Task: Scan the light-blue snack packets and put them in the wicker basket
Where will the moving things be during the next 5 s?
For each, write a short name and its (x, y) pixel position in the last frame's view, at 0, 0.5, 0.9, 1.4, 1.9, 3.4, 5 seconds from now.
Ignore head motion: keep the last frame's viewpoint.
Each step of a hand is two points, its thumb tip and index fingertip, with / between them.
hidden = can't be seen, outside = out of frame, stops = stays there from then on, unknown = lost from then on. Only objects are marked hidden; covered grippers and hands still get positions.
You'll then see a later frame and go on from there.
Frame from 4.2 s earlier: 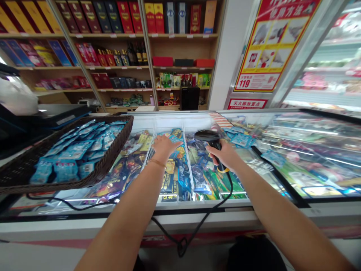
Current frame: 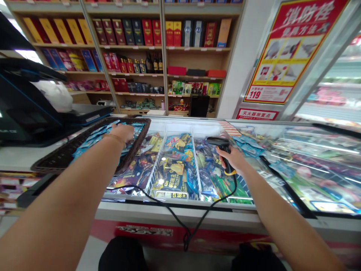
black and yellow barcode scanner: (223, 149) (222, 149) (222, 148) (223, 148) (222, 148) (219, 150) (239, 142)
light-blue snack packet: hidden hidden hidden (170, 114) (189, 139) (189, 135) hidden
right hand: (215, 150)/(218, 151) (214, 152)/(219, 153) (214, 151)/(219, 152) (215, 150)/(221, 152) (215, 152)/(219, 152) (212, 155)/(216, 157) (229, 144)/(235, 149)

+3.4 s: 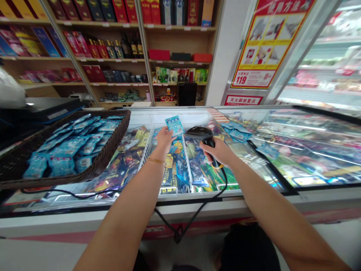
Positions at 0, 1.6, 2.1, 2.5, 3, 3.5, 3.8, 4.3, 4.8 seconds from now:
black and yellow barcode scanner: (205, 139) (225, 129) (192, 137) (195, 136) (194, 138) (198, 135) stops
light-blue snack packet: hidden hidden hidden hidden (106, 103) (170, 123) (167, 122) stops
left hand: (175, 130)/(173, 127) (173, 125)/(175, 122) (114, 127)/(110, 127) (119, 125)/(110, 127) (104, 106)/(100, 105) (171, 125)/(169, 125) (168, 124)/(165, 124) stops
right hand: (198, 146)/(204, 147) (216, 132)/(222, 136) (184, 142)/(190, 142) (188, 143)/(193, 143) (188, 145)/(194, 145) (191, 142)/(196, 142) stops

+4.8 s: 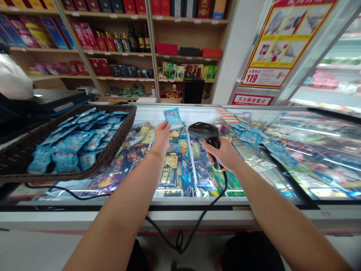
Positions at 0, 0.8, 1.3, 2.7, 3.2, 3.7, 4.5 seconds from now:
black and yellow barcode scanner: (209, 136) (251, 132) (328, 144) (211, 138) (212, 137) stops
light-blue snack packet: (173, 119) (200, 120) (254, 129) hidden hidden hidden hidden
light-blue snack packet: hidden hidden hidden hidden hidden (161, 115) (175, 120)
left hand: (174, 121)/(172, 121) (199, 124)/(196, 121) (253, 129)/(253, 126) (123, 123)/(118, 124) unknown
right hand: (201, 145)/(207, 146) (241, 139)/(245, 140) (311, 143)/(318, 149) (202, 143)/(206, 143) (203, 142)/(208, 143) (206, 139)/(210, 141) (205, 143)/(209, 143)

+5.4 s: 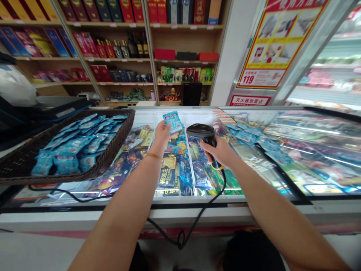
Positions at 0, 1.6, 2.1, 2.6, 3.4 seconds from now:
black and yellow barcode scanner: (206, 137) (245, 127) (206, 132) (208, 135) (209, 134)
light-blue snack packet: hidden hidden hidden (110, 100) (170, 127)
left hand: (174, 122)/(171, 122) (197, 118)/(192, 115) (113, 123)/(110, 121) (103, 102)/(105, 102) (160, 125)/(167, 123)
right hand: (199, 144)/(204, 146) (234, 128)/(237, 133) (196, 134)/(202, 138) (199, 137)/(206, 142) (200, 137)/(206, 141)

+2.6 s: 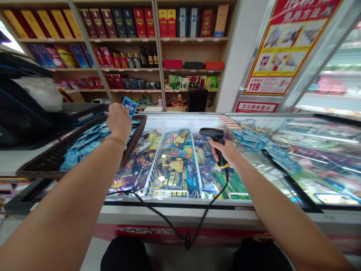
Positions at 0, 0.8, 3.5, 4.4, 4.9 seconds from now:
black and yellow barcode scanner: (217, 139) (218, 138) (310, 144) (224, 132) (222, 139)
light-blue snack packet: (129, 107) (179, 131) (256, 133) hidden hidden
left hand: (124, 108)/(124, 109) (170, 129)/(177, 128) (256, 133)/(252, 129) (168, 123)/(168, 120) (131, 131)/(126, 127)
right hand: (208, 141)/(214, 146) (209, 141)/(214, 145) (293, 143)/(300, 149) (215, 135)/(222, 139) (214, 141)/(220, 147)

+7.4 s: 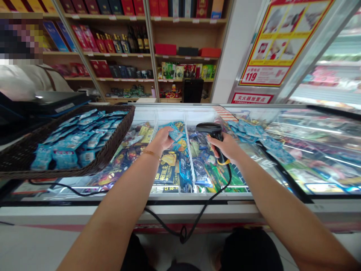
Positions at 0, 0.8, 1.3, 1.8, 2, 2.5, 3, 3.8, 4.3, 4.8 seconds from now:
black and yellow barcode scanner: (214, 135) (214, 133) (210, 134) (210, 134) (210, 134) (242, 127) (308, 138) (229, 124) (219, 132) (219, 133)
light-blue snack packet: (175, 134) (175, 123) (173, 121) (173, 120) (173, 120) (192, 125) (250, 127) hidden hidden hidden
left hand: (174, 129)/(173, 126) (178, 124)/(174, 124) (174, 122)/(171, 120) (174, 122)/(171, 120) (173, 123)/(170, 120) (190, 127)/(187, 124) (265, 136)/(259, 130) (167, 113)/(165, 110) unknown
right hand: (205, 138)/(211, 140) (205, 139)/(210, 139) (202, 142)/(208, 144) (202, 142)/(208, 145) (202, 143)/(207, 144) (231, 129)/(237, 134) (290, 136)/(296, 142) (218, 126)/(223, 130) (210, 134)/(214, 138) (210, 136)/(213, 137)

